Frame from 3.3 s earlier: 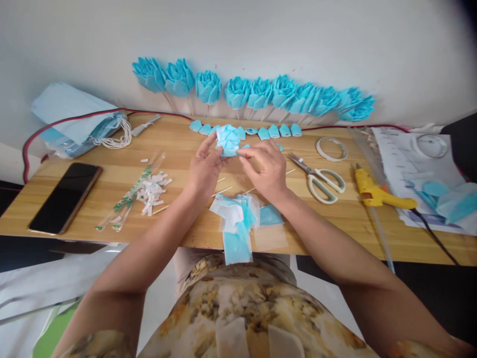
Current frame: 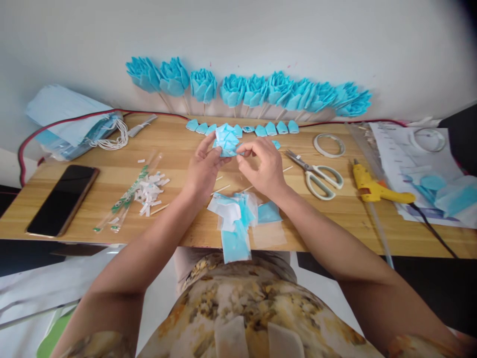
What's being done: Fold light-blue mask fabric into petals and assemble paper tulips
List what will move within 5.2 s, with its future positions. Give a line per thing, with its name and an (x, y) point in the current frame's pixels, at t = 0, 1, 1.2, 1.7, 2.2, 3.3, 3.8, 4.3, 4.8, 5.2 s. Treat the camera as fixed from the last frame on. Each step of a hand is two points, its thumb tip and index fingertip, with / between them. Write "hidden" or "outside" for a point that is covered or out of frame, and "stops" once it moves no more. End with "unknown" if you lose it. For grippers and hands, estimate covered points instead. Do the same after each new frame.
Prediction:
light-blue and white mask fabric piece: (227, 135) (231, 137) (232, 137) (230, 137) (225, 137) (231, 137) (234, 138) (236, 138) (236, 137) (234, 143)
folded light-blue petal: (229, 148) (233, 151) (234, 151) (234, 152) (228, 150) (234, 153) (239, 153) (239, 149) (242, 149) (241, 156)
left hand: (224, 144)/(218, 129) (228, 147)/(223, 131) (228, 148)/(223, 132) (226, 148)/(222, 133) (223, 146)/(219, 132) (230, 148)/(225, 134) (232, 150)/(224, 128) (225, 147)/(228, 134) (225, 146)/(230, 133) (217, 136)/(219, 126)
right hand: (240, 155)/(238, 155) (240, 155)/(242, 150) (238, 155)/(243, 139) (243, 147)/(239, 139) (242, 152)/(238, 158) (241, 156)/(241, 153) (238, 154)/(241, 131) (240, 153)/(241, 128) stops

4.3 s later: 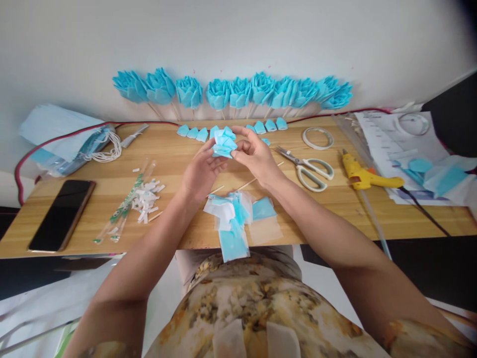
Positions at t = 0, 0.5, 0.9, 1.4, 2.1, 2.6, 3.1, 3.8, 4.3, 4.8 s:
light-blue and white mask fabric piece: (224, 139) (224, 139) (223, 145) (222, 156) (218, 153) (219, 158) (214, 158) (211, 157) (235, 148) (236, 142)
folded light-blue petal: (224, 150) (226, 150) (226, 157) (223, 170) (213, 170) (213, 170) (213, 170) (213, 170) (213, 170) (216, 181)
left hand: (214, 149)/(218, 137) (214, 148)/(219, 136) (205, 139)/(208, 130) (221, 152)/(216, 155) (215, 144)/(217, 149) (223, 158)/(221, 162) (214, 153)/(212, 160) (212, 148)/(207, 159) (210, 158)/(207, 149) (205, 176)/(207, 176)
right hand: (230, 154)/(229, 130) (231, 152)/(229, 129) (234, 157)/(227, 128) (234, 156)/(224, 128) (233, 160)/(233, 160) (231, 161)/(229, 163) (229, 162)/(226, 168) (229, 169)/(228, 174) (244, 146)/(244, 145) (245, 142)/(246, 142)

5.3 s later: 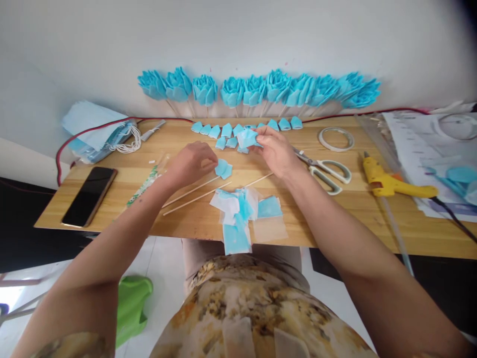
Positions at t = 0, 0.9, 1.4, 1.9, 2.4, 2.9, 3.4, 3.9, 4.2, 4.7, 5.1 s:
light-blue and white mask fabric piece: (247, 138) (248, 134) (248, 136) (249, 135) (246, 138) (231, 155) (223, 159) (219, 145) (226, 148) stops
folded light-blue petal: (223, 169) (222, 168) (226, 167) (223, 163) (204, 167) stops
left hand: (217, 164)/(215, 166) (212, 155)/(212, 158) (219, 169)/(217, 173) (213, 156)/(212, 160) (203, 154)/(206, 158) (230, 147)/(227, 152) (217, 162)/(215, 165) (213, 154)/(208, 164) (220, 158)/(217, 166) (222, 163)/(224, 171) (225, 161)/(221, 171)
right hand: (255, 138)/(256, 138) (257, 135)/(258, 135) (256, 136)/(258, 135) (256, 135)/(257, 135) (254, 137)/(255, 137) (238, 152)/(240, 153) (230, 157)/(231, 157) (227, 161)/(227, 162) (225, 161)/(233, 168) (229, 159)/(237, 165) (240, 154)/(243, 163)

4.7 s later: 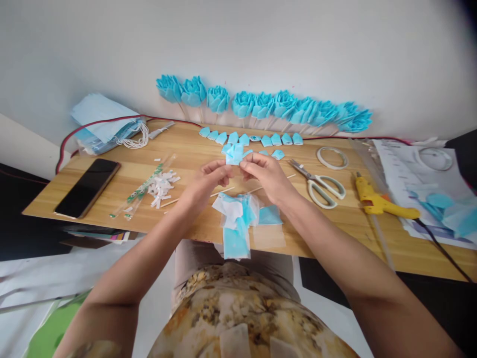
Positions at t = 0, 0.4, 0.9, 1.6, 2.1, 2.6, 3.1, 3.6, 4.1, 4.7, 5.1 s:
light-blue and white mask fabric piece: (235, 154) (234, 155) (238, 161) (237, 163) (234, 164) (234, 167) (238, 168) (242, 163) (239, 161) (240, 159) (237, 156)
left hand: (232, 167)/(231, 175) (233, 166)/(228, 175) (241, 171)/(238, 174) (236, 171)/(233, 177) (233, 171)/(231, 177) (236, 175)/(231, 182) (239, 176)/(235, 183) (238, 163)/(236, 177) (238, 165)/(236, 176) (236, 165)/(235, 176) (228, 164)/(228, 174)
right hand: (239, 164)/(244, 171) (248, 160)/(250, 169) (247, 166)/(242, 171) (248, 168)/(244, 176) (247, 168)/(245, 168) (243, 169)/(241, 170) (246, 167)/(247, 171) (253, 164)/(249, 169) (251, 166)/(248, 171) (249, 158)/(250, 163) (261, 149)/(254, 153)

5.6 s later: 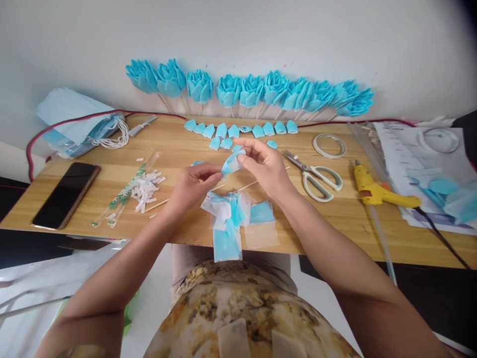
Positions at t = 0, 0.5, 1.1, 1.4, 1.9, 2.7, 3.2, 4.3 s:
light-blue and white mask fabric piece: (233, 162) (231, 165) (231, 165) (226, 168) (225, 164) (228, 162) (234, 156) (230, 161)
left hand: (223, 175)/(224, 178) (230, 162)/(227, 170) (231, 159)/(224, 172) (227, 160)/(226, 169) (223, 156)/(223, 163) (229, 154)/(230, 161) (224, 153)/(227, 157) (231, 163)/(225, 165)
right hand: (237, 157)/(231, 142) (235, 161)/(230, 143) (239, 160)/(237, 160) (237, 165)/(231, 166) (240, 157)/(237, 143) (230, 162)/(234, 166) (236, 156)/(238, 162) (229, 161)/(233, 166)

